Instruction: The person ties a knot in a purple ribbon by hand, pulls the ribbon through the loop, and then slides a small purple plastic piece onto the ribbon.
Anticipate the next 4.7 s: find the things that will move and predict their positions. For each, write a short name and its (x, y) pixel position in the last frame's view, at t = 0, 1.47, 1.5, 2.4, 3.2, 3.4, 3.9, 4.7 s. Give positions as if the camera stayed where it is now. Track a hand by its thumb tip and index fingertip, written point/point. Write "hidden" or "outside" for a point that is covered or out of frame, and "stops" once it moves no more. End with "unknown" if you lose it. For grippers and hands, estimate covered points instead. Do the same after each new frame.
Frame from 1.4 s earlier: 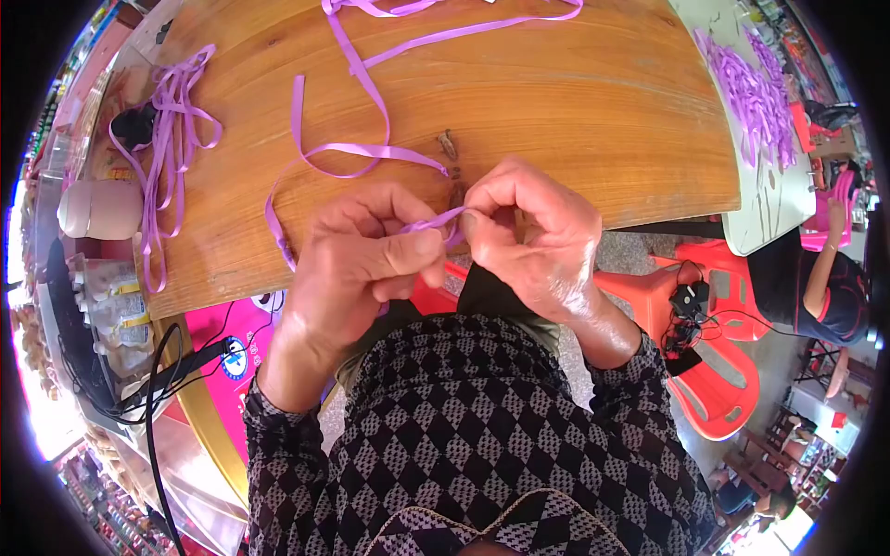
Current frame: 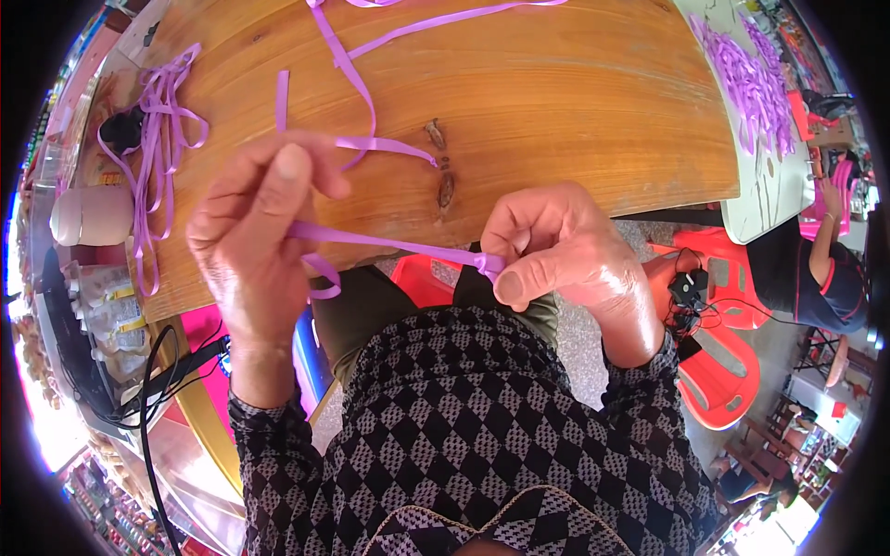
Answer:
purple ribbon with plastic clasp pieces: (375, 242) (458, 233) (457, 233) (463, 231) (447, 261) (449, 258) (442, 257) (468, 256)
left hand: (294, 148)/(323, 141) (431, 231)/(442, 230) (431, 230)/(442, 231) (433, 225)/(446, 230) (422, 276)/(419, 266) (425, 265)/(423, 259) (416, 272)/(411, 263) (465, 277)/(455, 224)
right hand: (502, 299)/(499, 267) (464, 245)/(463, 210) (463, 244)/(463, 210) (448, 250)/(462, 207) (465, 281)/(475, 237) (445, 292)/(446, 224) (467, 258)/(479, 247) (464, 264)/(472, 236)

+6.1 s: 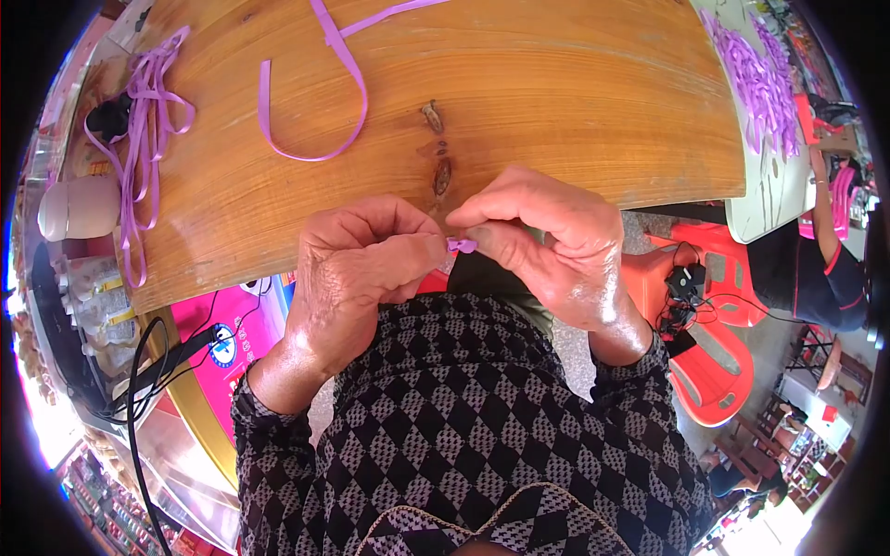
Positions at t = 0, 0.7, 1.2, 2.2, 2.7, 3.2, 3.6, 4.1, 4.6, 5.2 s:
purple ribbon with plastic clasp pieces: (460, 246) (463, 247) (470, 254) (453, 257) (394, 262) (439, 276) (438, 275) (436, 267) (439, 264) (462, 263)
left hand: (435, 239)/(433, 246) (448, 243)/(445, 247) (446, 251)/(443, 254) (421, 258)/(430, 250) (428, 263)/(430, 256) (424, 265)/(424, 263) (424, 260)/(429, 262) (420, 257)/(426, 267) (421, 254)/(426, 257) (426, 280)/(436, 253)
right hand: (472, 233)/(462, 217) (492, 237)/(484, 232) (473, 253)/(471, 246) (475, 244)/(476, 242) (470, 242)/(466, 241) (447, 287)/(453, 256) (437, 289)/(450, 262) (444, 270)/(451, 265) (444, 277)/(453, 267) (451, 279)/(462, 246)

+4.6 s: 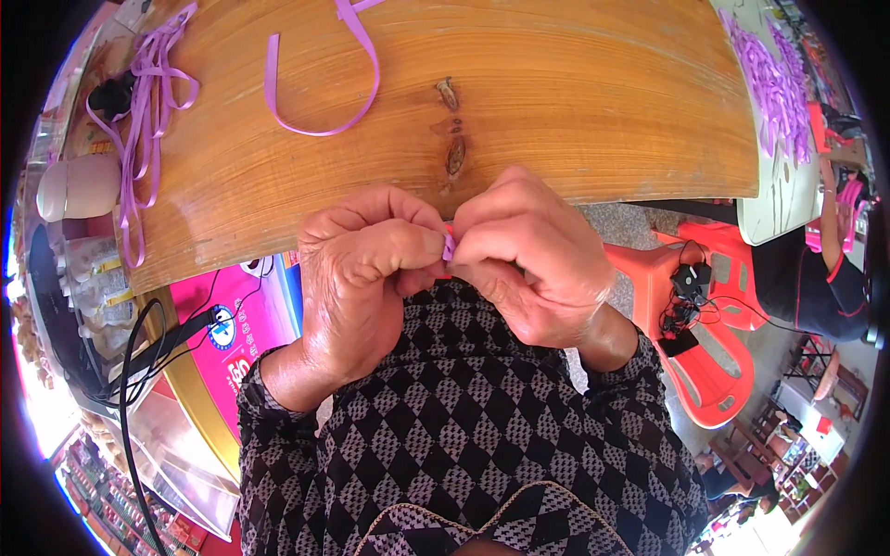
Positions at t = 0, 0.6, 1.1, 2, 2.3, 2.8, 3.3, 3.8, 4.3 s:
purple ribbon with plastic clasp pieces: (448, 247) (473, 247) (449, 257) (467, 255) (474, 269) (486, 292) (458, 286) (482, 287) (505, 289)
left hand: (429, 236)/(434, 239) (434, 263)/(445, 235) (440, 271)/(441, 233) (457, 267)/(457, 251) (458, 266)/(463, 256) (463, 282)/(461, 291) (437, 290)/(434, 289) (464, 322)/(456, 313) (465, 316)/(457, 311)
right hand: (452, 261)/(463, 250) (460, 263)/(474, 228) (476, 251)/(479, 232) (469, 287)/(466, 232) (470, 290)/(461, 251) (468, 296)/(490, 281) (491, 300)/(484, 248) (490, 322)/(481, 287) (573, 289)/(564, 264)

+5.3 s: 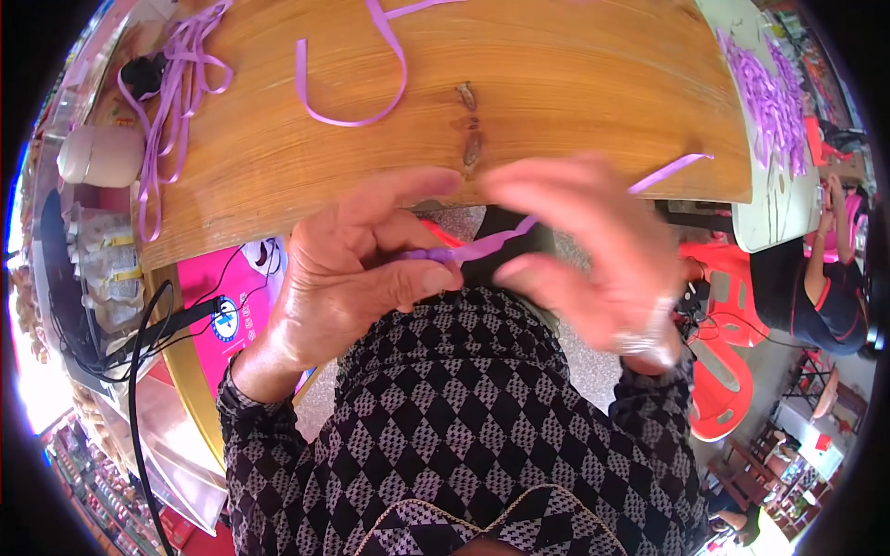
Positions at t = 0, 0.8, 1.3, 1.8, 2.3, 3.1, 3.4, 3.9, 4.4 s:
purple ribbon with plastic clasp pieces: (480, 247) (462, 249) (468, 243) (485, 205) (471, 183) (440, 189) (454, 234) (503, 257) (514, 266)
left hand: (435, 272)/(440, 185) (453, 258)/(456, 234) (351, 262)/(343, 255) (168, 236)/(165, 238) (152, 218)/(158, 222) (152, 193)/(167, 177) (144, 196)/(168, 172) (469, 258)/(469, 238) (490, 254)/(489, 239)
right hand: (547, 245)/(538, 186) (475, 269)/(481, 228) (571, 249)/(583, 236) (739, 230)/(739, 225) (756, 225)/(749, 216) (732, 231)/(726, 217) (733, 228)/(724, 207) (561, 241)/(531, 203) (512, 219)/(485, 223)

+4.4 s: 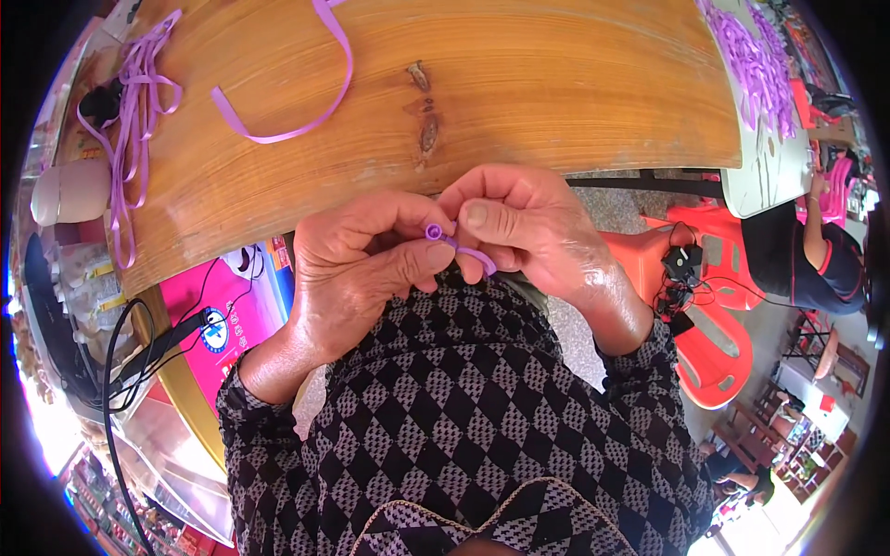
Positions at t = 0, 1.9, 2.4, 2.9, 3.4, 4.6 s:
purple ribbon with plastic clasp pieces: (477, 256) (440, 235) (334, 221) (419, 208) (455, 206) (413, 214)
left hand: (448, 246)/(447, 230) (354, 248)/(362, 236) (185, 250)/(200, 228) (118, 242)/(120, 233) (119, 245)/(118, 226) (125, 249)/(128, 234)
right hand: (467, 207)/(444, 212) (530, 209)/(524, 208) (684, 194)/(672, 184) (698, 214)/(696, 211) (688, 210)/(684, 207) (676, 216)/(673, 210)

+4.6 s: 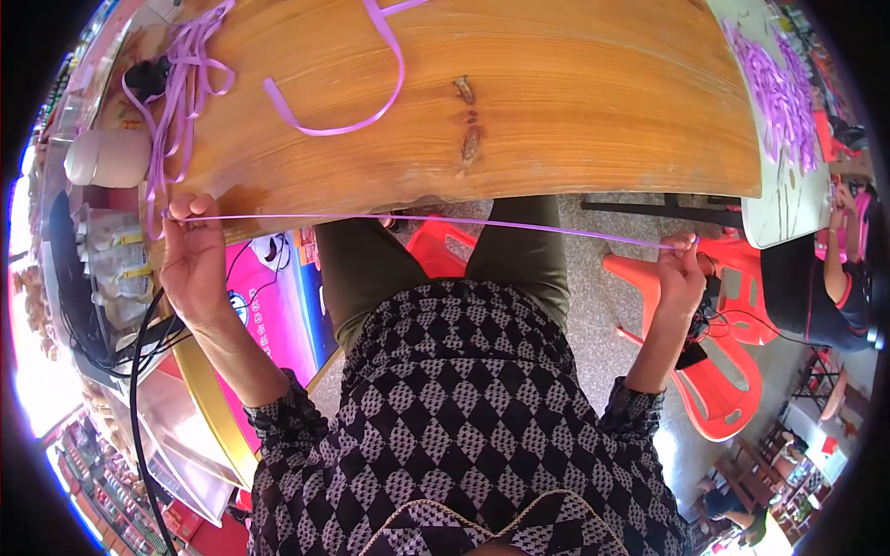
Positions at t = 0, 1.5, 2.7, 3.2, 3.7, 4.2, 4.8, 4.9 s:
purple ribbon with plastic clasp pieces: (445, 220) (493, 220) (479, 235) (521, 266) (507, 262) (487, 255) stops
left hand: (158, 221)/(163, 207) (162, 223)/(167, 209) (160, 225)/(167, 199) (343, 198)/(352, 193) (477, 258)/(477, 245) (466, 273)/(459, 265) (467, 281)/(460, 273) (465, 279)/(461, 272)
right hand: (695, 242)/(692, 236) (694, 238)/(687, 226) (706, 245)/(702, 242) (670, 219)/(660, 236) (541, 264)/(550, 269) (510, 281)/(516, 279) (497, 286)/(507, 284) (495, 285)/(505, 284)

